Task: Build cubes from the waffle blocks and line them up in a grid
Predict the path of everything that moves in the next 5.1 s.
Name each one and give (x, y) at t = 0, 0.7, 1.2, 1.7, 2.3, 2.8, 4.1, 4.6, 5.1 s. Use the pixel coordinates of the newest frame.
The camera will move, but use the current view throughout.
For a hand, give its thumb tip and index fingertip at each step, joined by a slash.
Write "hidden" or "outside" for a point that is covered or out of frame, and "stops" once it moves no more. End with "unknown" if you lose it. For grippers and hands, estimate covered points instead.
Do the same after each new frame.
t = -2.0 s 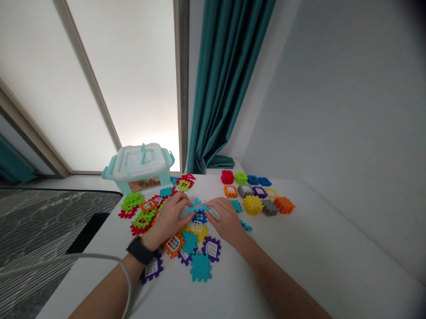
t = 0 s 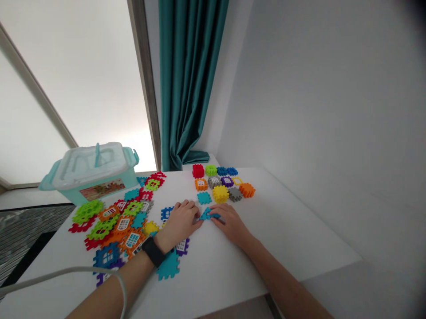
orange waffle tile with white window: (123, 224) (123, 224) (123, 224) (123, 224) (123, 224) hidden (123, 224) (146, 220) (154, 217)
left hand: (201, 221)/(198, 221) (199, 220)/(197, 221) (199, 221)/(198, 222) (199, 222)/(198, 222) (193, 218)/(192, 215) (156, 217)/(157, 215) (115, 236)/(124, 219) (138, 233)/(146, 215) (149, 232)/(151, 210)
right hand: (212, 219)/(209, 217) (219, 219)/(215, 216) (217, 218)/(214, 218) (218, 219)/(215, 217) (212, 216)/(209, 215) (179, 220)/(176, 221) (157, 235)/(152, 233) (161, 229)/(154, 219) (160, 228)/(155, 219)

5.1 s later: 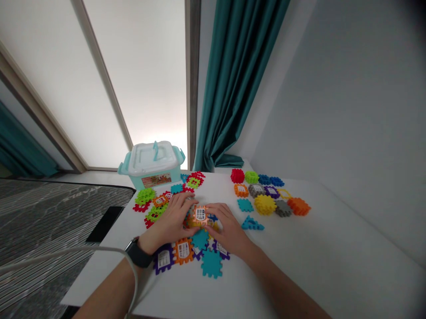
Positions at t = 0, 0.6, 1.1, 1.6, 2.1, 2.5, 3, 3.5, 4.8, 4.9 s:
left hand: (196, 226)/(200, 207) (199, 226)/(199, 210) (200, 220)/(202, 213) (201, 223)/(203, 208) (198, 219)/(200, 203) (197, 219)/(200, 204) (196, 219)/(200, 203) (199, 215)/(201, 213) (200, 221)/(198, 208) (199, 221)/(198, 207)
right hand: (206, 225)/(203, 215) (209, 223)/(205, 215) (213, 217)/(209, 217) (213, 212)/(209, 212) (215, 219)/(210, 207) (213, 220)/(208, 210) (216, 220)/(209, 215) (218, 215)/(213, 215) (217, 221)/(210, 215) (213, 223)/(208, 213)

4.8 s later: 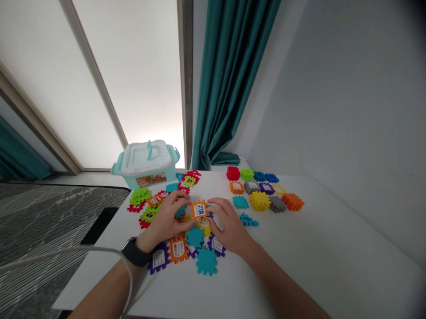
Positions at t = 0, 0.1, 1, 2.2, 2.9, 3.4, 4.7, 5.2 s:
orange waffle tile with white window: (200, 210) (199, 211) (212, 206) (240, 183) (239, 183) (239, 183) (235, 185) (235, 185)
left hand: (194, 219)/(192, 206) (193, 220)/(192, 205) (205, 214)/(205, 200) (237, 189)/(234, 182) (235, 189)/(234, 183) (237, 189)/(234, 183) (173, 197)/(174, 198) (163, 195)/(165, 196)
right hand: (211, 219)/(204, 213) (208, 221)/(203, 211) (218, 214)/(215, 207) (269, 199)/(263, 191) (270, 200)/(265, 191) (271, 200)/(264, 191) (218, 208)/(213, 208) (176, 214)/(171, 202)

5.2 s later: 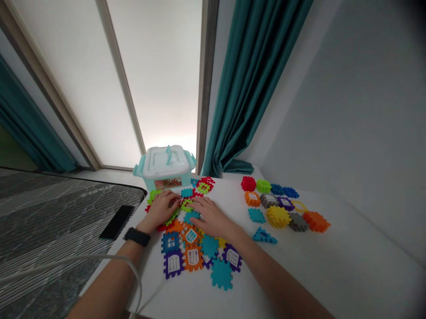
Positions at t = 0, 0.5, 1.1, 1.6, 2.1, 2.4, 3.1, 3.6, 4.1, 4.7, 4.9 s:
red triangular waffle piece: (208, 181) (208, 181) (208, 181) (208, 181) (212, 195) (214, 194) (210, 200) (212, 220) stops
lime green window waffle tile: (204, 188) (204, 188) (203, 186) (207, 195) (214, 206) stops
left hand: (179, 200)/(180, 200) (193, 210)/(196, 208) (193, 209)/(196, 205) (193, 210)/(196, 205) (194, 211)/(197, 207) (194, 211)/(197, 207) (197, 213)/(198, 206) (206, 223)/(206, 222) (205, 218)/(206, 218) (205, 216)/(206, 219) (204, 213)/(205, 218)
right hand: (191, 220)/(187, 207) (206, 224)/(202, 212) (204, 192)/(202, 184) (205, 197)/(203, 192) (213, 201)/(209, 197) (215, 196)/(213, 194) (215, 208)/(205, 198) (219, 227)/(210, 212) (224, 223)/(220, 216) (224, 222)/(221, 221) (224, 221)/(221, 222)

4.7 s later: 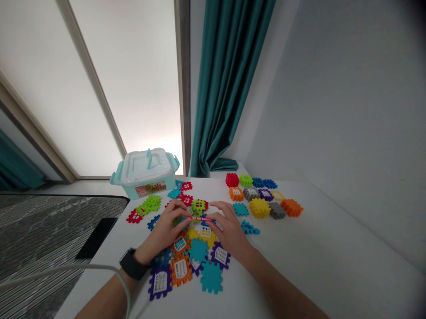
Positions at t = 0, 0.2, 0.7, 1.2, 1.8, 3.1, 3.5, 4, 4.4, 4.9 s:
red triangular waffle piece: (199, 219) (199, 219) (198, 220) (198, 218) (200, 214) (197, 224) (198, 220) (197, 219) (200, 218) (207, 222)
left hand: (190, 218)/(191, 220) (188, 215)/(190, 220) (187, 214)/(188, 223) (195, 228)/(191, 207) (192, 220)/(189, 217) (188, 223)/(193, 220) (187, 220)/(193, 211) (191, 222)/(192, 217) (193, 221)/(193, 216) (198, 227)/(198, 223)

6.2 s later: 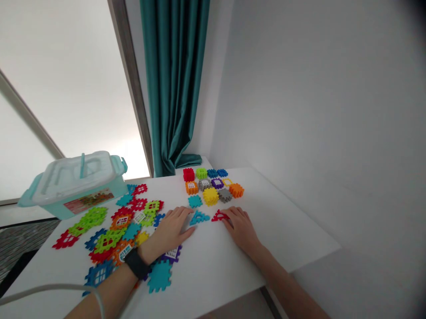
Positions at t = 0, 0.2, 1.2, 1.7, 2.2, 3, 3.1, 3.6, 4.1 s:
dark blue window waffle tile: (102, 280) (102, 280) (102, 280) (102, 280) (102, 280) (102, 280) (102, 280) (99, 277) (96, 262)
left hand: (193, 227)/(195, 215) (192, 229)/(194, 218) (192, 230)/(195, 217) (176, 223)/(177, 218) (144, 243)/(148, 240) (73, 294)/(86, 288) (69, 301)/(84, 292) (73, 302)/(84, 287) (61, 291)/(69, 278)
right hand: (225, 219)/(220, 215) (225, 219)/(221, 215) (224, 228)/(216, 218) (201, 230)/(194, 224) (157, 256)/(150, 255) (116, 284)/(107, 286) (108, 290)/(100, 294) (96, 312)/(96, 313) (108, 293)/(104, 292)

